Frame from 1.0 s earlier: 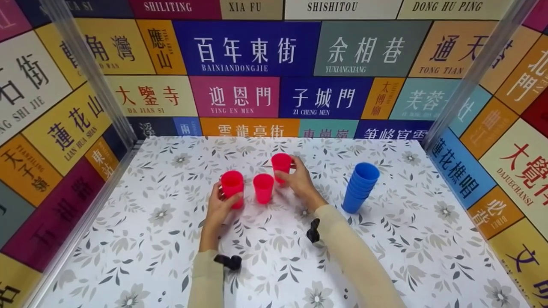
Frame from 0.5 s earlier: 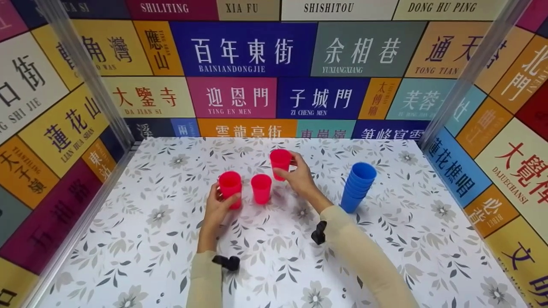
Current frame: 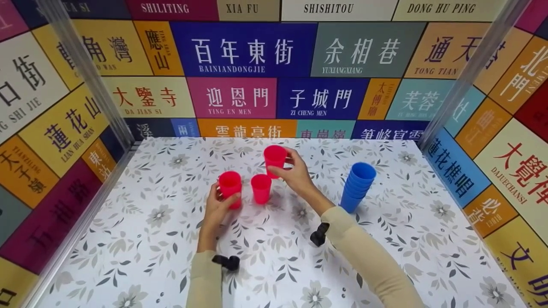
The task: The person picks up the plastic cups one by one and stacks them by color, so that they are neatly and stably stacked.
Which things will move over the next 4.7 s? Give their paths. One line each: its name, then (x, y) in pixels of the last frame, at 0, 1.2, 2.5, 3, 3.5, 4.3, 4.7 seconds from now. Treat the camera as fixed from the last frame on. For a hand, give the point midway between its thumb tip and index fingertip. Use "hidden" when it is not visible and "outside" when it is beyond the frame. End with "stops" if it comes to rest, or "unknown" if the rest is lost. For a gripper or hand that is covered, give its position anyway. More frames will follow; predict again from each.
red plastic cup: (275, 161) (238, 156) (230, 182) stops
right hand: (280, 153) (244, 146) (252, 159) (267, 163) (268, 170) (266, 177) (268, 175)

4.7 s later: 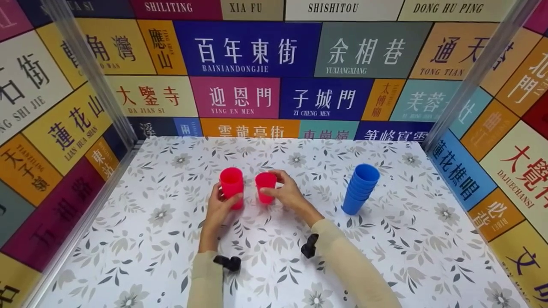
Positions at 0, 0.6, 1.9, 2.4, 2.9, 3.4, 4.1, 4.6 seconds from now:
red plastic cup: (266, 187) (270, 179) (251, 157) (236, 154) (233, 160) (231, 167) (233, 175) (231, 178)
right hand: (270, 176) (275, 167) (256, 144) (241, 143) (237, 148) (236, 156) (237, 163) (239, 163)

